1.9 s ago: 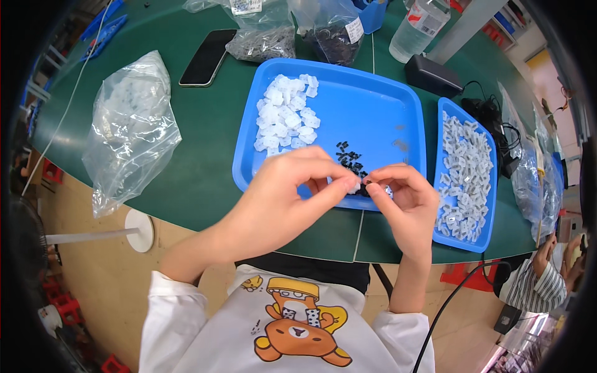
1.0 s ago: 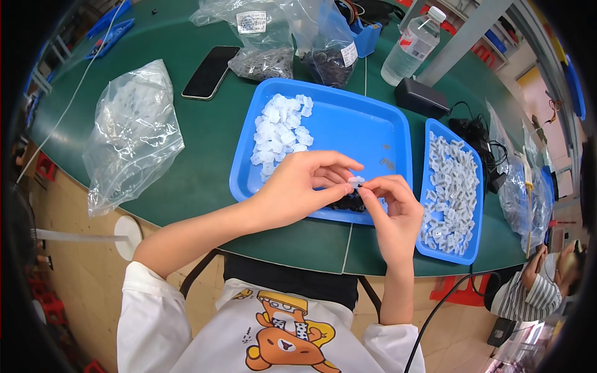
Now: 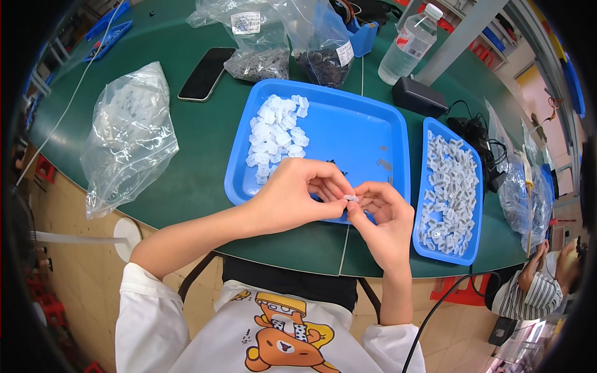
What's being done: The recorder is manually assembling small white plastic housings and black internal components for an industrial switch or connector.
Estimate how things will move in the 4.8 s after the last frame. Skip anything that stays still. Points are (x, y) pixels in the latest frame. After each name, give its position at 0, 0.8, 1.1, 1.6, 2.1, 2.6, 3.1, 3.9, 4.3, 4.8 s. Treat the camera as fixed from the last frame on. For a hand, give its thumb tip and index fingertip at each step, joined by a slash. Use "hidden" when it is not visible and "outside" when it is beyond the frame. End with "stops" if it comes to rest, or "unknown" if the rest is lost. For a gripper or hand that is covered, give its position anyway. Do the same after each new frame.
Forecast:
translucent white plastic housing: (351, 198) (346, 195) (336, 168) (334, 170) (334, 165) (343, 174) (347, 179) (347, 189) (349, 189) (352, 193)
small black insert: hidden hidden (337, 171) (339, 172) (341, 173) (344, 175) (348, 180) (348, 188) (351, 188) (352, 192)
left hand: (343, 205)/(348, 196) (342, 199)/(342, 192) (333, 172)/(337, 162) (335, 174)/(340, 170) (336, 174)/(342, 162) (344, 188)/(350, 168) (344, 190)/(352, 169) (342, 199)/(353, 176) (343, 202)/(355, 176) (343, 207)/(356, 180)
right hand: (348, 205)/(354, 189) (346, 202)/(350, 193) (385, 175)/(385, 163) (389, 154)/(388, 149) (381, 161)/(380, 150) (360, 182)/(357, 176) (363, 181)/(363, 174) (363, 187)/(363, 180) (366, 190)/(366, 182) (366, 194)/(366, 185)

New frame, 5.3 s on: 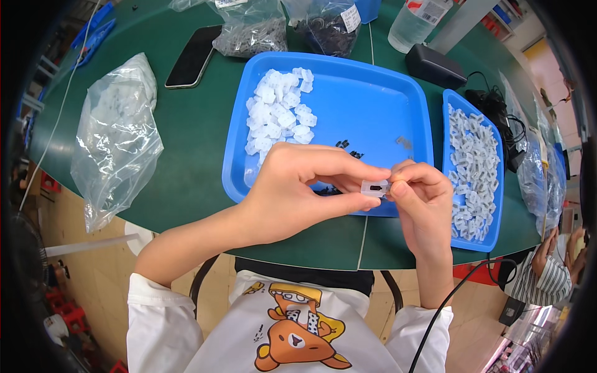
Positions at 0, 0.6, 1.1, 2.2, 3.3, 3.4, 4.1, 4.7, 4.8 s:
left hand: (362, 206)/(378, 173) (365, 194)/(376, 172) (362, 197)/(376, 169) (360, 198)/(371, 168) (363, 199)/(364, 177) (363, 200)/(364, 177) (362, 204)/(371, 180) (360, 209)/(364, 196) (360, 207)/(363, 197)
right hand: (389, 189)/(391, 176) (378, 189)/(382, 174) (392, 186)/(384, 167) (374, 193)/(376, 170) (373, 200)/(378, 179) (374, 200)/(379, 179) (376, 202)/(384, 190) (382, 200)/(380, 189) (382, 200)/(379, 188)

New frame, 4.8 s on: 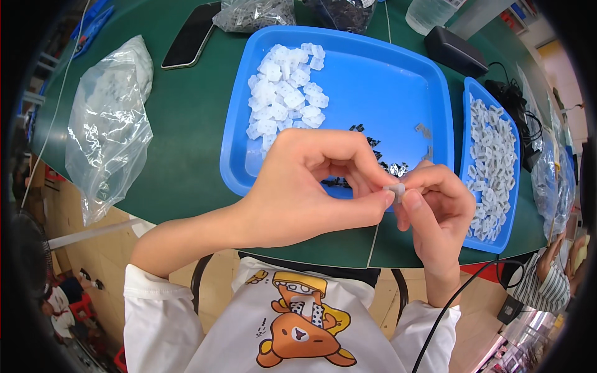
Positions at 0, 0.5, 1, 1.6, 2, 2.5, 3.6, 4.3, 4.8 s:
translucent white plastic housing: (396, 190) (393, 187) (392, 174) (404, 181) (405, 185) (403, 187) (403, 197) (414, 152) hidden
small black insert: hidden hidden hidden (403, 184) (406, 185) (402, 188) (403, 198) hidden hidden
left hand: (377, 205)/(381, 193) (376, 196)/(377, 188) (376, 182)/(376, 168) (385, 201)/(397, 158) (384, 200)/(402, 166) (380, 195)/(393, 168) (382, 204)/(395, 181) (342, 121)/(349, 102) (303, 103)/(308, 90)
right hand: (402, 197)/(399, 183) (400, 191)/(395, 176) (384, 202)/(400, 167) (391, 191)/(411, 160) (393, 197)/(415, 165) (393, 199)/(413, 166) (407, 202)/(411, 192) (422, 163)/(429, 157) (471, 197)/(481, 188)

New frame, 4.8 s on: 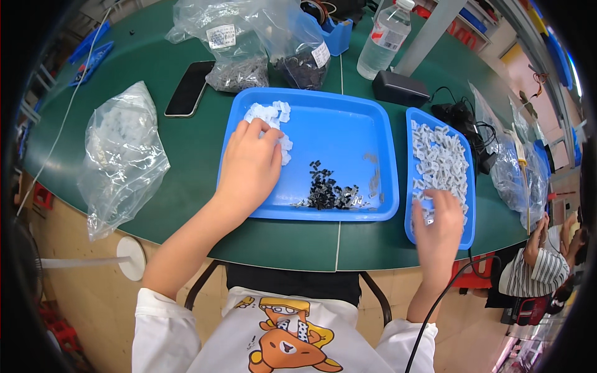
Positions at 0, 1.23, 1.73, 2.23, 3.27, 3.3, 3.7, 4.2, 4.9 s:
translucent white plastic housing: hidden hidden hidden (297, 145) (312, 160) (312, 159) (323, 160) (329, 167) (329, 171)
left hand: (275, 148)/(278, 137) (273, 141)/(280, 134) (297, 144)/(301, 136) (298, 148)/(304, 133) (317, 166)/(321, 148) (317, 165)/(321, 148) (319, 168)/(325, 156) (329, 180)/(333, 163) (327, 178)/(329, 169)
right hand: (420, 203)/(428, 194) (340, 170)/(343, 167) (344, 167)/(349, 161) (349, 162)/(353, 157) (346, 169)/(345, 161) (345, 170)/(345, 161) (345, 171)/(343, 161) (340, 173)/(340, 164) (335, 175)/(337, 161)

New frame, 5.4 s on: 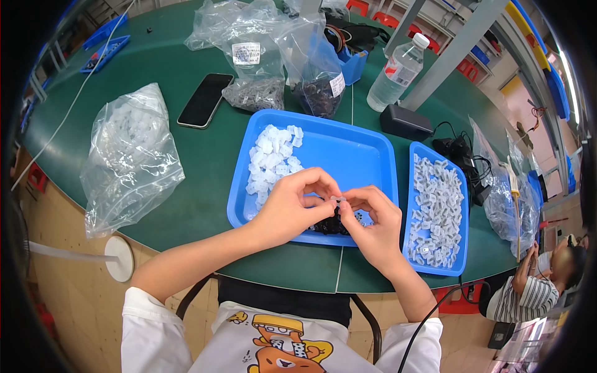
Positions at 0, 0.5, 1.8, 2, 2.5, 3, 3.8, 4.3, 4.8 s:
translucent white plastic housing: (339, 200) (335, 199) (327, 187) (325, 189) (328, 190) (328, 189) (337, 194) (340, 199) (340, 198)
small black insert: hidden (338, 201) (329, 188) (326, 189) (327, 190) (328, 190) (338, 194) (341, 199) (341, 199)
small metal contact: hidden hidden hidden hidden hidden (361, 191) (355, 197) (350, 203) (352, 202)
left hand: (336, 206)/(337, 197) (336, 205)/(333, 196) (326, 188)/(321, 187) (326, 189)/(317, 189) (330, 192)/(327, 186) (331, 195)/(330, 183) (338, 203)/(336, 190) (339, 210)/(340, 194) (340, 210)/(341, 193)
right hand: (341, 205)/(344, 196) (340, 206)/(342, 196) (403, 178)/(401, 171) (390, 190)/(387, 182) (377, 194)/(376, 188) (368, 192)/(369, 187) (359, 205)/(361, 195) (353, 211)/(356, 201) (355, 211)/(358, 201)

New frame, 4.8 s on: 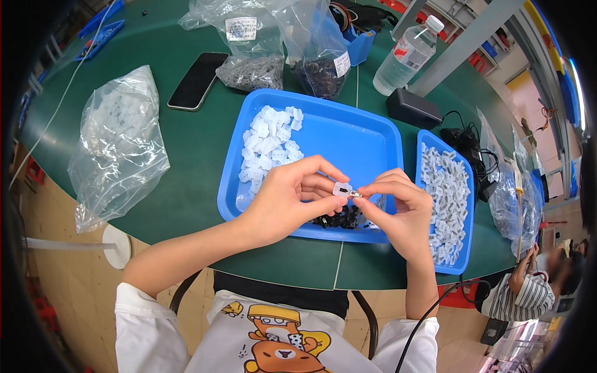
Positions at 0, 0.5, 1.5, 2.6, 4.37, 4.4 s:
translucent white plastic housing: (342, 189) (342, 196) (344, 204) (343, 211) hidden hidden
small metal contact: (355, 194) (350, 198) (350, 206) (348, 210) hidden hidden
left hand: (342, 202)/(343, 184) (341, 207)/(339, 193) (337, 211)/(341, 198) (339, 218)/(342, 207) (288, 167)/(291, 148) (288, 167)/(293, 148)
right hand: (358, 203)/(362, 192) (355, 207)/(357, 195) (358, 211)/(357, 205) (355, 214)/(352, 210) (399, 180)/(406, 161) (390, 186)/(395, 167)

